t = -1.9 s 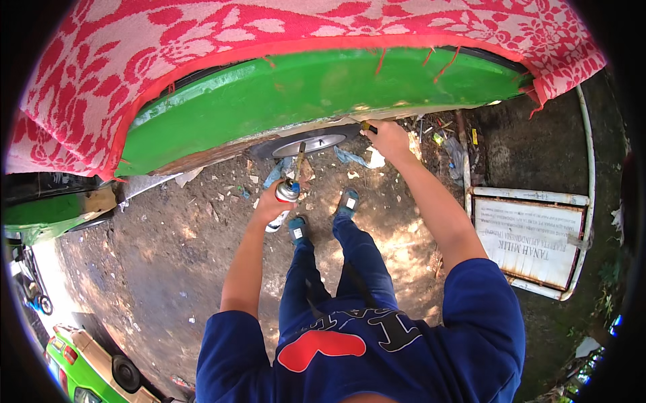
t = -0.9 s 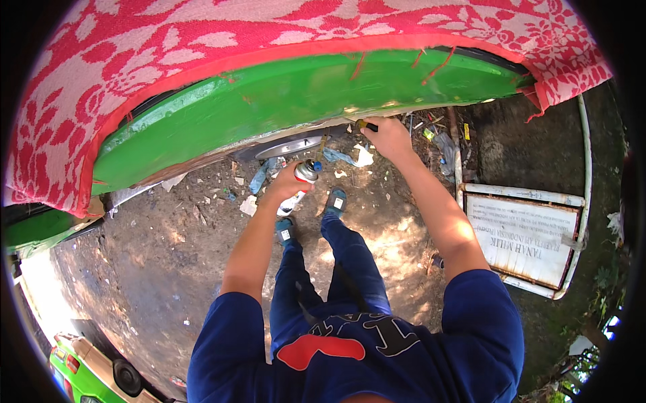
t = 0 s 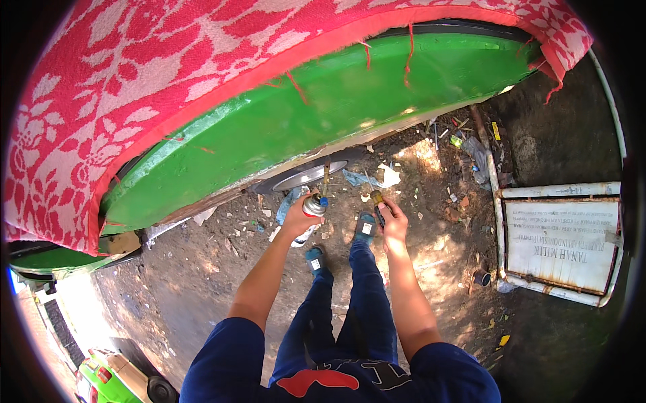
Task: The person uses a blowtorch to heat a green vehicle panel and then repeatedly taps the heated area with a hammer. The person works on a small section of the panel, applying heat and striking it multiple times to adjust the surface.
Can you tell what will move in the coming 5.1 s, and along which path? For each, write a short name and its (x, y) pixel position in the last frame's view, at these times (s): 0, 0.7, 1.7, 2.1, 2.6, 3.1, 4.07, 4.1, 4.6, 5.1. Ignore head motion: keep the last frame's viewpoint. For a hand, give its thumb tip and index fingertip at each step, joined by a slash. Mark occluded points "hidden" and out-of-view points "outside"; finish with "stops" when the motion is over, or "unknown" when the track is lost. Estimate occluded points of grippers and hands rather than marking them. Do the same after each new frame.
gas canister blowtorch: (314, 207) (309, 203) (306, 204) (307, 205) (308, 205) (304, 206) stops
screwdriver with yellow and black handle: (376, 196) (378, 213) (367, 208) (368, 208) (371, 213) stops
left hand: (324, 220)/(311, 195) (319, 217)/(308, 195) (315, 218)/(301, 194) (317, 218)/(303, 193) (318, 218)/(304, 194) (316, 220)/(301, 195) (317, 222)/(301, 198) (317, 221)/(301, 198) (312, 220)/(297, 197) (310, 222)/(297, 198)
right hand: (381, 203)/(382, 196) (382, 221)/(382, 215) (365, 218)/(368, 209) (365, 219)/(368, 211) (366, 223)/(371, 215) stops

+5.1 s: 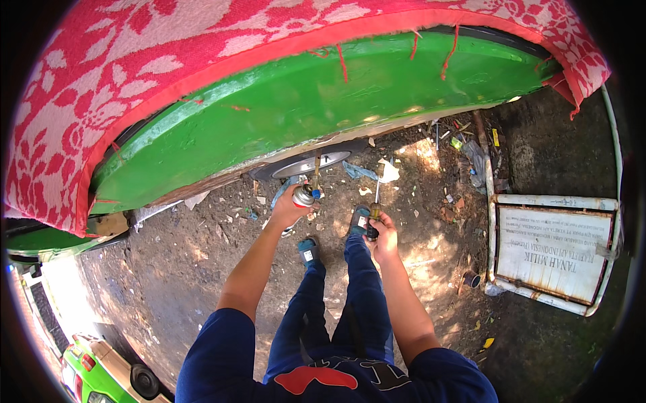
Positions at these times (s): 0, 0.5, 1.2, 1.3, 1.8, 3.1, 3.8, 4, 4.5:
gas canister blowtorch: (304, 196) (302, 197) (300, 200) (299, 199) (295, 201) (284, 203) (276, 207) stops
screwdriver with yellow and black handle: (376, 210) (375, 210) (374, 212) (373, 212) (370, 213) (369, 214) (363, 212) (362, 212) (358, 212)
left hand: (313, 211)/(300, 185) (310, 211)/(298, 186) (309, 213)/(296, 188) (308, 213)/(295, 189) (304, 215)/(290, 192) (295, 216)/(280, 194) (287, 220)/(272, 198) (286, 220)/(271, 199) unknown
right hand: (372, 221)/(374, 212) (371, 221)/(374, 213) (370, 222)/(373, 215) (369, 223)/(371, 215) (367, 224)/(370, 217) (366, 226)/(369, 218) (360, 224)/(363, 216) (359, 224)/(362, 217) (355, 224)/(358, 216)

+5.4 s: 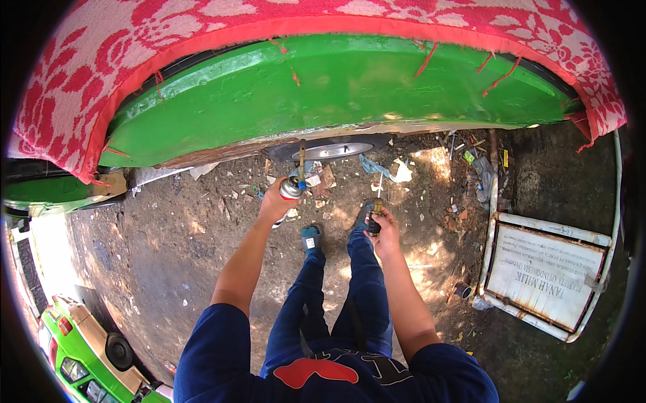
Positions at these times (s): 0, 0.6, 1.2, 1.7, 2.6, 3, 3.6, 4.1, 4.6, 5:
gas canister blowtorch: (291, 188) (297, 187) (304, 185) (301, 189) (303, 188) (314, 184) (323, 182) (330, 181) (334, 182) (338, 183)
screwdriver with yellow and black handle: (378, 205) (381, 205) (387, 203) (385, 202) (386, 205) (391, 206) (395, 209) (402, 209) (406, 209) (409, 208)
left hand: (300, 202)/(286, 178) (306, 201)/(292, 178) (312, 199)/(299, 176) (310, 203)/(296, 179) (312, 201)/(299, 179) (322, 200)/(309, 175) (331, 198)/(320, 172) (338, 197)/(328, 172) (343, 197)/(331, 172) (347, 197)/(335, 172)
right hand: (374, 215)/(377, 208) (377, 215)/(381, 209) (383, 213)/(386, 207) (382, 213)/(383, 205) (382, 216)/(384, 209) (387, 217)/(389, 209) (392, 219)/(395, 213) (399, 218)/(401, 212) (401, 219)/(404, 212) (407, 216)/(408, 210)

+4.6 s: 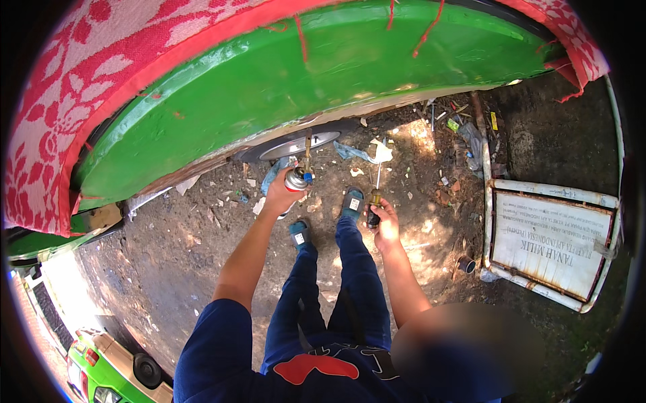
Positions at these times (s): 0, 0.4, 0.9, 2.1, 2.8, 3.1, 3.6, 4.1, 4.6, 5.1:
right hand: (372, 206)/(376, 198) (378, 203)/(380, 196) (381, 200)/(384, 193) (376, 201)/(379, 194) (370, 204)/(373, 196) (369, 203)/(371, 196) (369, 202)/(372, 194) (366, 202)/(368, 194) (361, 207)/(363, 197) (365, 210)/(368, 201)

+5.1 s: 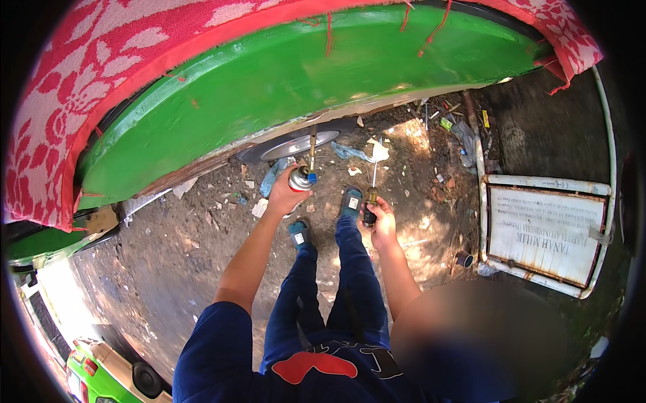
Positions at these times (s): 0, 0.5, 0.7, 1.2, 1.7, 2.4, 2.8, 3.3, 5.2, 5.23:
gas canister blowtorch: (301, 179) (282, 195) (270, 201) (264, 202) (265, 198) (265, 200) (287, 191) (314, 176) (322, 175) (322, 174)
screwdriver with yellow and black handle: (372, 194) (344, 147) (335, 132) (326, 123) (324, 136) (320, 143) (364, 154) (390, 173) (414, 187) (413, 188)
left hand: (310, 193)/(296, 168) (294, 207)/(278, 184) (283, 211)/(265, 190) (277, 212)/(260, 191) (278, 210)/(260, 186) (276, 212)/(260, 189) (297, 206)/(284, 179) (323, 192)/(312, 165) (334, 189)/(318, 165) (334, 189)/(318, 165)
right hand: (369, 205)/(371, 196) (349, 160)/(353, 147) (340, 141)/(343, 127) (333, 135)/(335, 123) (327, 136)/(327, 135) (324, 154)/(329, 141) (364, 165)/(373, 155) (392, 182)/(396, 176) (415, 194)/(415, 190) (415, 195)/(415, 191)

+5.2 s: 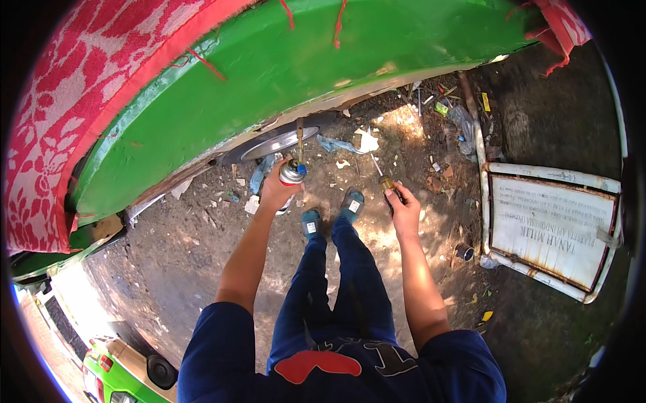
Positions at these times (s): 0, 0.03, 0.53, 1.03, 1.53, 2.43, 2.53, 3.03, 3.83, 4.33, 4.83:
gas canister blowtorch: (292, 173) (291, 172) (290, 166) (296, 162) (306, 156) (315, 150) (316, 150) (319, 154) (321, 152) (311, 156) (304, 161)
screwdriver with yellow and black handle: (386, 182) (385, 183) (382, 185) (386, 185) (393, 186) (400, 175) (400, 173) (399, 171) (401, 171) (394, 172) (387, 175)
left hand: (303, 187)/(288, 163) (302, 187)/(287, 163) (301, 180)/(287, 156) (307, 178)/(294, 153) (317, 173)/(304, 148) (328, 166)/(312, 140) (328, 166)/(313, 141) (330, 169)/(314, 144) (331, 167)/(315, 143) (322, 171)/(305, 145) (315, 176)/(297, 150)
right hand: (386, 191)/(388, 185) (386, 191)/(388, 186) (384, 194)/(386, 187) (388, 193)/(390, 187) (395, 195)/(396, 189) (402, 184)/(403, 178) (402, 183)/(403, 177) (402, 179)/(403, 173) (403, 181)/(404, 174) (397, 181)/(398, 175) (390, 184)/(391, 178)

